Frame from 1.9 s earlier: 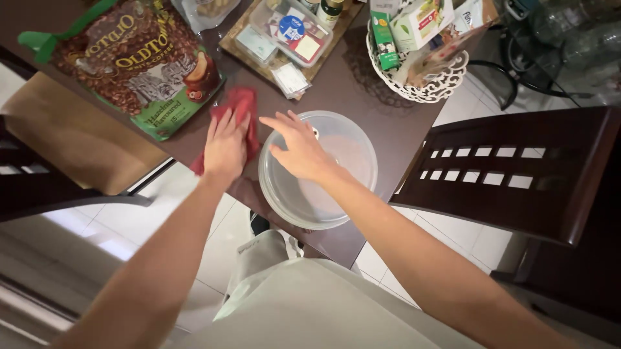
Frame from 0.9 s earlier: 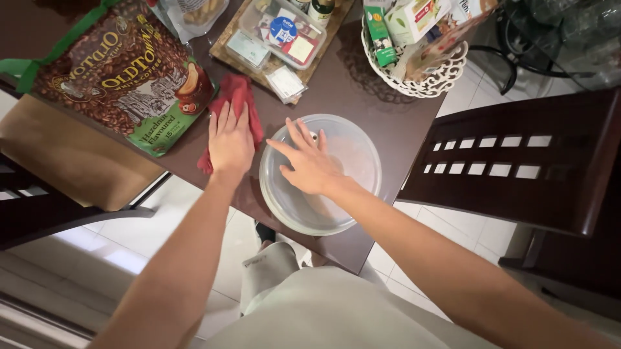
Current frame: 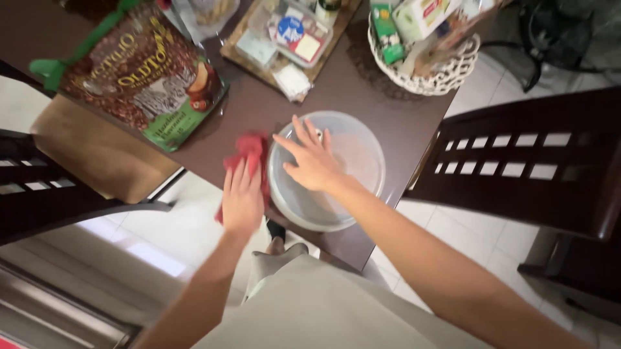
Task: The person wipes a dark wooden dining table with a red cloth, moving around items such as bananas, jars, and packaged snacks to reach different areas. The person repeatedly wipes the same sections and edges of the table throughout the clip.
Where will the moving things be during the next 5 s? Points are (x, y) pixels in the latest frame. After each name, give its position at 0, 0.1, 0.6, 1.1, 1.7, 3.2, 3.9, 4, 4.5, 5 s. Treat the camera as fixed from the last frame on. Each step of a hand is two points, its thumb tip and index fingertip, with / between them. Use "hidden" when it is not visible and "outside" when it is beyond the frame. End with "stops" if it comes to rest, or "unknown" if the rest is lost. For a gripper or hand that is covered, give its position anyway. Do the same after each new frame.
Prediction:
red cloth: (247, 170) (248, 171) (244, 140) (237, 138) (446, 181) outside outside outside outside outside
left hand: (259, 184)/(260, 159) (258, 196)/(259, 171) (253, 155)/(256, 130) (239, 146)/(247, 121) (486, 204)/(486, 156) outside outside outside outside outside
right hand: (286, 165)/(275, 137) (286, 165)/(274, 136) (283, 164)/(274, 138) (286, 164)/(275, 138) (428, 191)/(428, 173) outside outside outside outside outside

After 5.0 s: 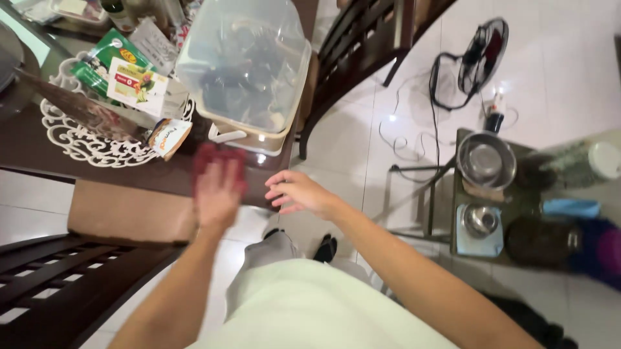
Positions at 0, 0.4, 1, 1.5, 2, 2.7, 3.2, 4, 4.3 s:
red cloth: (219, 173) (259, 184) (252, 179) (247, 188) (251, 182) (246, 170) (238, 176) (426, 71) outside
left hand: (239, 185)/(234, 161) (272, 198)/(276, 179) (276, 184)/(270, 170) (586, 269)/outside (243, 187)/(240, 173) (267, 192)/(249, 167) (241, 189)/(238, 177) (420, 58)/(413, 45) outside
right hand: (272, 186)/(270, 183) (279, 171)/(273, 167) (279, 198)/(267, 182) (264, 199)/(255, 181) (264, 192)/(258, 177) (270, 194)/(265, 188) (308, 197)/(299, 193) (427, 76)/(405, 64) outside

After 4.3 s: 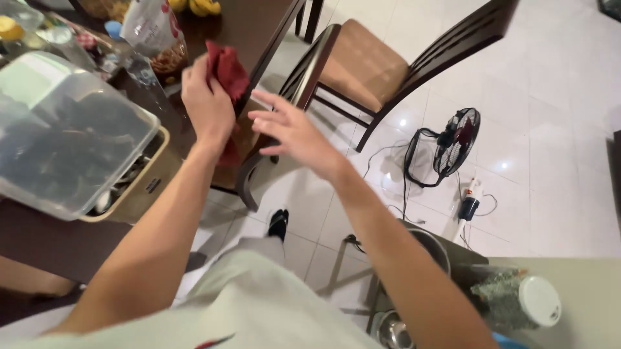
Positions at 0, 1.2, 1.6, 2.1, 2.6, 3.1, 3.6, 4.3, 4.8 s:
red cloth: (226, 82) (231, 64) (254, 44) (216, 80) (209, 82) (189, 88) (186, 95) (207, 81) (221, 81)
white snack pouch with red lettering: (155, 37) (155, 37) (155, 37) (154, 35) outside outside outside stops
small water bottle with blue cap: (136, 62) (136, 62) (136, 62) (136, 62) (136, 62) (136, 62) (123, 50) (177, 29) (181, 22)
left hand: (206, 78)/(212, 52) (245, 65)/(230, 52) (262, 38)/(258, 26) (228, 83)/(220, 68) (219, 83)/(209, 69) (200, 86)/(181, 76) (200, 91)/(180, 83) (216, 59)/(203, 49) (230, 62)/(218, 49)
right hand: (255, 119)/(251, 91) outside outside outside outside outside (147, 63)/(124, 45) (198, 26)/(179, 14) (205, 19)/(188, 8)

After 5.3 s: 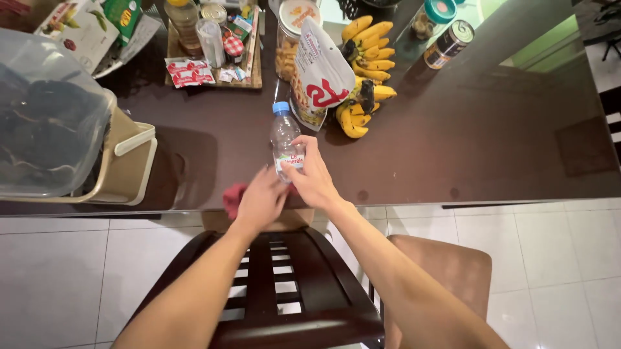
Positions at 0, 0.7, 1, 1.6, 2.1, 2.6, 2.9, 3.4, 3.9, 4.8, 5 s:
red cloth: (250, 194) (266, 187) (259, 187) (256, 190) (275, 187) (415, 194) (433, 190) (437, 151) (479, 136) (597, 106) (561, 67)
small water bottle with blue cap: (286, 142) (249, 110) (248, 95) (251, 99) (251, 99) (251, 99) (251, 99) (251, 99) hidden hidden hidden
left hand: (287, 190)/(295, 177) (279, 196)/(284, 177) (270, 202)/(277, 183) (268, 200)/(276, 183) (280, 201)/(287, 182) (414, 207)/(425, 192) (425, 202)/(439, 188) (430, 157)/(446, 142) (488, 136)/(486, 139) (543, 92)/(539, 76) (545, 87)/(542, 73)
right hand: (284, 167)/(294, 144) (235, 133)/(251, 99) (234, 114)/(254, 87) (281, 189)/(272, 173) (352, 216)/(346, 193) (450, 220)/(443, 204) (475, 238)/(469, 223) (460, 174)/(455, 158) (456, 147)/(478, 120) (598, 108)/(607, 99) (551, 72)/(560, 58)

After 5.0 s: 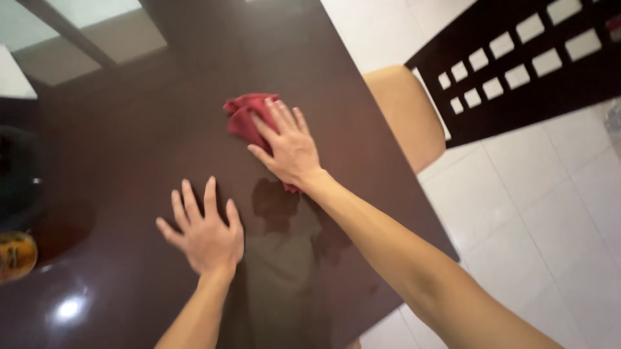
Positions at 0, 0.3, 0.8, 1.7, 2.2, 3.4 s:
red cloth: (260, 128) (300, 35) outside (275, 86) (405, 240) (239, 98)
left hand: (227, 204)/(210, 181) (225, 204)/(207, 180) (225, 198)/(207, 178) (222, 203)/(203, 179) (216, 213)/(197, 189) (219, 210)/(199, 186)
right hand: (247, 147)/(250, 114) (292, 34)/(305, 14) outside (268, 94)/(277, 67) (399, 238)/(417, 221) (238, 108)/(241, 81)

